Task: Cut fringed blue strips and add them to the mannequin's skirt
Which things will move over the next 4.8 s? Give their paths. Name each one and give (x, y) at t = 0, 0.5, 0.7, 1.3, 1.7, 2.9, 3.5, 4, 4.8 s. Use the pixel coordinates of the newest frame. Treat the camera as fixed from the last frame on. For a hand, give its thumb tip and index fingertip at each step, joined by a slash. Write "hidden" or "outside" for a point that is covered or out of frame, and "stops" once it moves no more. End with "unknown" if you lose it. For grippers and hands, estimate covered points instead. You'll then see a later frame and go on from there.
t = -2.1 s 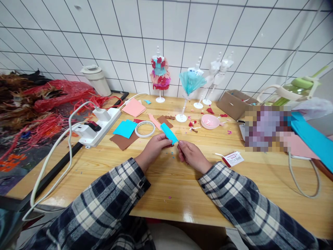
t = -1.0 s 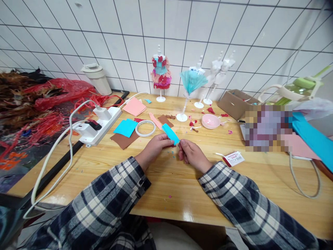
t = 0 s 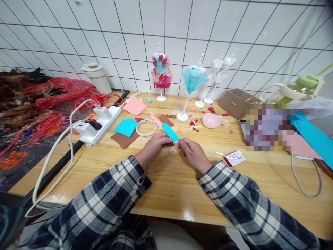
fringed blue crepe paper piece: (171, 133) (171, 133) (171, 133) (171, 133) (169, 132) (171, 133) (170, 133) (169, 131) (179, 138)
small black thread snips: (180, 144) (180, 144) (180, 144) (181, 143) (181, 144) (181, 144) (181, 143) (186, 137) hidden
left hand: (175, 140)/(175, 140) (176, 140)/(176, 139) (176, 141)/(175, 140) (176, 140)/(175, 140) (174, 138)/(173, 138) (177, 140)/(176, 140) (176, 140)/(176, 139) (171, 139)/(171, 141) (179, 147)/(177, 143)
right hand: (179, 141)/(179, 149) (180, 141)/(178, 150) (180, 140)/(178, 150) (180, 139)/(181, 151) (182, 139)/(180, 150) (182, 139)/(182, 150) (182, 138)/(184, 150) (186, 138)/(184, 136) (181, 139)/(181, 147)

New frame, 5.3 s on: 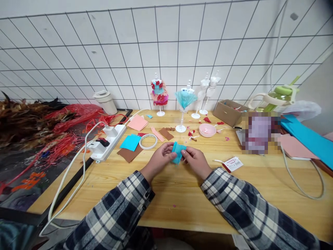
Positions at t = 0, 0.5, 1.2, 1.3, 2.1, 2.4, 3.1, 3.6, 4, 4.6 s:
fringed blue crepe paper piece: (178, 152) (179, 150) (179, 146) (180, 147) (175, 148) (172, 143) (166, 140) (168, 141) stops
small black thread snips: hidden hidden hidden hidden hidden (187, 149) (187, 149) (178, 156) stops
left hand: (176, 150)/(176, 146) (174, 147)/(174, 147) (169, 143)/(171, 144) (168, 143)/(172, 143) (176, 154)/(176, 148) (173, 151)/(171, 144) (171, 148)/(167, 140) (172, 147)/(169, 142) (174, 148)/(172, 143) (175, 149)/(174, 141)
right hand: (181, 150)/(182, 157) (180, 152)/(182, 146) (188, 143)/(187, 145) (188, 144)/(186, 145) (187, 143)/(186, 143) (189, 145)/(187, 143) (187, 152)/(185, 149) (178, 154)/(175, 161) (177, 155)/(176, 163) (177, 155)/(178, 164)

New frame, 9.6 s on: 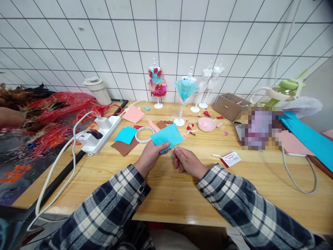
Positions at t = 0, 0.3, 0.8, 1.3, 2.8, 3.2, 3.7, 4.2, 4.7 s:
fringed blue crepe paper piece: (167, 138) (167, 137) (167, 137) (167, 137) (167, 137) (165, 134) (143, 127) (164, 151) (163, 151)
small black thread snips: (174, 151) (174, 151) (175, 151) (175, 151) (223, 135) (192, 133) (184, 161) (188, 136) (191, 139)
left hand: (171, 143)/(170, 138) (172, 143)/(170, 138) (172, 143)/(170, 138) (171, 143)/(170, 137) (170, 143)/(168, 137) (163, 136)/(163, 133) (139, 125)/(139, 124) (162, 148)/(164, 145) (159, 143)/(158, 144)
right hand: (175, 148)/(174, 158) (175, 148)/(175, 158) (174, 149)/(175, 159) (173, 149)/(176, 160) (216, 132)/(216, 130) (182, 133)/(182, 132) (176, 142)/(176, 155) (186, 142)/(188, 137) (167, 171)/(164, 166)

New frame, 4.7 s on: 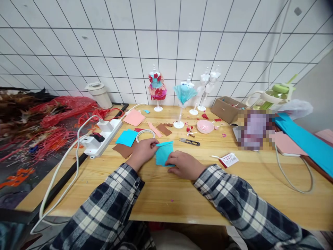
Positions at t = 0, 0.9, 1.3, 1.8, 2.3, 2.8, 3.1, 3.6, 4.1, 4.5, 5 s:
fringed blue crepe paper piece: (164, 153) (170, 149) (171, 150) (172, 151) (172, 153) (172, 154) (172, 156) (173, 158) (174, 159) (173, 159) (170, 158)
left hand: (160, 146)/(159, 146) (168, 162)/(169, 164) (169, 160)/(169, 164) (170, 160)/(169, 163) (169, 159)/(169, 162) (170, 159)/(170, 161) (169, 159)/(169, 161) (169, 158)/(169, 160) (169, 158)/(169, 160) (168, 157)/(167, 159) (172, 159)/(174, 156)
right hand: (168, 173)/(165, 168) (175, 162)/(174, 163) (175, 161)/(175, 162) (175, 160)/(175, 162) (177, 159)/(177, 162) (177, 158)/(177, 160) stops

